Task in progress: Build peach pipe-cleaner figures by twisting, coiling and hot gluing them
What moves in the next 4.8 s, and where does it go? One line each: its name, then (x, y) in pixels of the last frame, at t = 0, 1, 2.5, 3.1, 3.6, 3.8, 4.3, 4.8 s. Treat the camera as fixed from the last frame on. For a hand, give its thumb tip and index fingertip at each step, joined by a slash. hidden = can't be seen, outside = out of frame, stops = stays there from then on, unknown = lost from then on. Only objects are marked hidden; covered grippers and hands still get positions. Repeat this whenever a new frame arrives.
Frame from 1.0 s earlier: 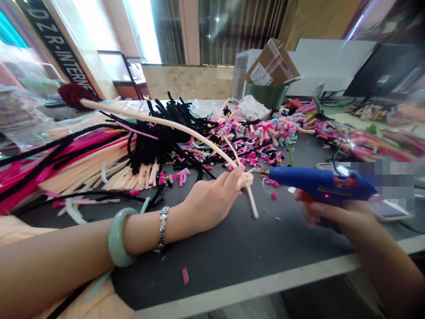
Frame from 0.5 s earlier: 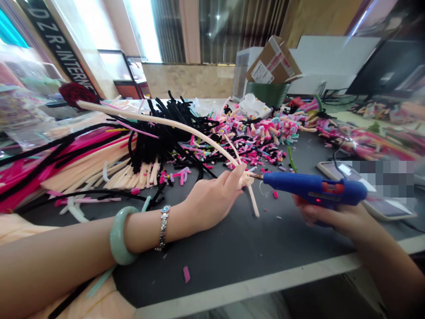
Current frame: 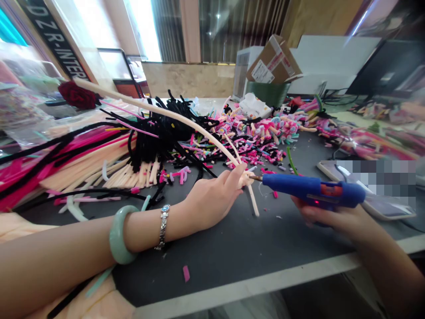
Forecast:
left hand: (238, 190)/(243, 166) (238, 190)/(243, 166) (237, 190)/(237, 169) (237, 190)/(235, 173) (237, 190)/(236, 172) (239, 190)/(236, 172) (238, 185)/(238, 176) (234, 183)/(235, 172)

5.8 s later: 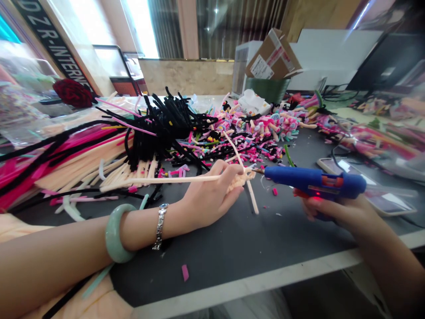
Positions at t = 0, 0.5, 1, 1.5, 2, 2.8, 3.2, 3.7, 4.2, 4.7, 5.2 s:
right hand: (304, 201)/(301, 199) (306, 199)/(298, 199) (304, 199)/(300, 203) (302, 199)/(305, 208) (301, 198)/(304, 209) (304, 201)/(300, 203) (301, 201)/(300, 204) (301, 200)/(308, 210) stops

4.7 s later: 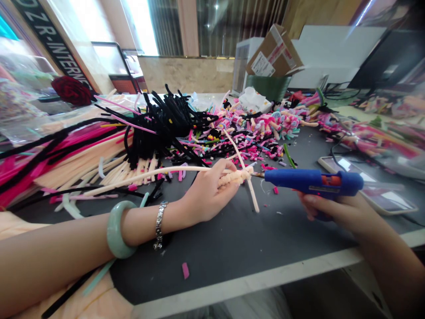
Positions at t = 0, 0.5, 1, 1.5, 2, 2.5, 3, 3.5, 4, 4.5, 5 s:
blue hot glue gun: (316, 182) (316, 182) (313, 183) (315, 183) (319, 183) (321, 181) (330, 177) (335, 149) (321, 148) (314, 148) (315, 149)
left hand: (240, 184)/(236, 176) (238, 184)/(235, 175) (238, 184)/(235, 174) (238, 183)/(235, 173) (237, 183)/(234, 172) (238, 186)/(235, 173) (239, 189)/(235, 173) (238, 188)/(238, 173) (235, 187)/(242, 175) (234, 187)/(243, 177) (234, 186)/(236, 185)
right hand: (301, 198)/(309, 209) (301, 198)/(309, 210) (299, 199)/(303, 206) (299, 198)/(304, 206) (301, 199)/(304, 205) (303, 198)/(300, 197) (309, 193)/(301, 186) (312, 155)/(311, 164) unknown

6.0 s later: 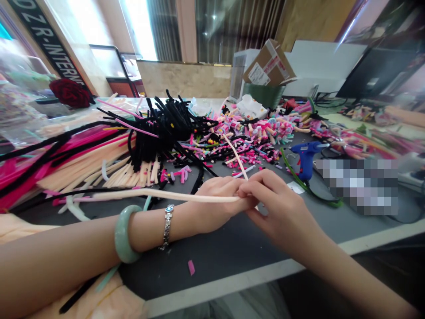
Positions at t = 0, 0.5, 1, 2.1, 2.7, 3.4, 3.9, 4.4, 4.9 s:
peach pipe-cleaner figure with long tail: (242, 196) (251, 185) (249, 179) (244, 171) (244, 169) (243, 168) (244, 170) (248, 175) (254, 181)
left hand: (247, 201)/(250, 202) (242, 199)/(253, 191) (231, 190)/(243, 195) (233, 181)/(234, 179) (234, 182)/(232, 176) (237, 184)/(229, 176) (239, 185)/(229, 179) (242, 193)/(233, 187) (243, 198)/(239, 191)
right hand: (247, 200)/(241, 199) (249, 218)/(251, 224) (271, 212)/(263, 221) (264, 183)/(267, 184) (266, 181)/(271, 180) (261, 179)/(259, 185) (259, 178)/(257, 185) (264, 181)/(266, 181) (266, 180)/(267, 176)

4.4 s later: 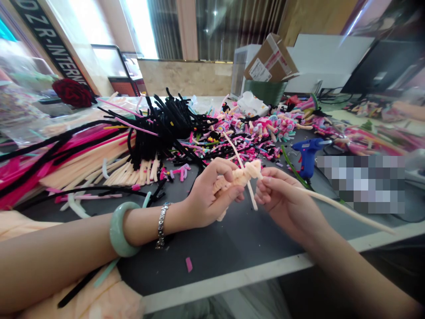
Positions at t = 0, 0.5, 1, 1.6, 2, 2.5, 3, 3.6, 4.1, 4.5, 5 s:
peach pipe-cleaner figure with long tail: (246, 173) (252, 178) (253, 186) (252, 187) (252, 187) (253, 186) (253, 188) (250, 192) stops
left hand: (239, 191)/(230, 184) (241, 195)/(236, 188) (244, 200)/(239, 187) (251, 205)/(248, 178) (251, 196)/(251, 181) (242, 192)/(252, 181) (247, 207)/(253, 185) (252, 200)/(250, 188) (252, 201)/(251, 191) stops
right hand: (263, 179)/(264, 178) (265, 177)/(265, 173) (263, 178)/(262, 172) (260, 180)/(259, 174) (258, 181)/(258, 175) (259, 179)/(258, 174) (258, 181)/(257, 175) (255, 183)/(253, 179) stops

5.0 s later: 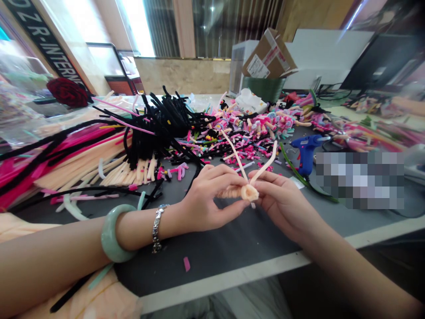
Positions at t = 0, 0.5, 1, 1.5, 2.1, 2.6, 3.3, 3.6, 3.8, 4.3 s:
peach pipe-cleaner figure with long tail: (247, 192) (247, 192) (247, 192) (247, 194) (247, 193) (246, 193) (241, 185) (240, 179) (241, 177) (239, 172)
left hand: (249, 202)/(249, 188) (245, 205)/(249, 188) (247, 201)/(249, 188) (243, 206)/(248, 189) (247, 203)/(248, 189) (248, 203)/(246, 189) (246, 193)/(242, 183) (248, 191)/(240, 181) (250, 189)/(239, 187) (245, 178)/(246, 182)
right hand: (251, 184)/(250, 178) (251, 183)/(249, 178) (250, 184)/(249, 178) (251, 184)/(249, 178) (250, 185)/(249, 179) (249, 185)/(249, 179) (254, 182)/(253, 178) (261, 186)/(264, 183) (263, 189)/(269, 186) (258, 197)/(253, 188)

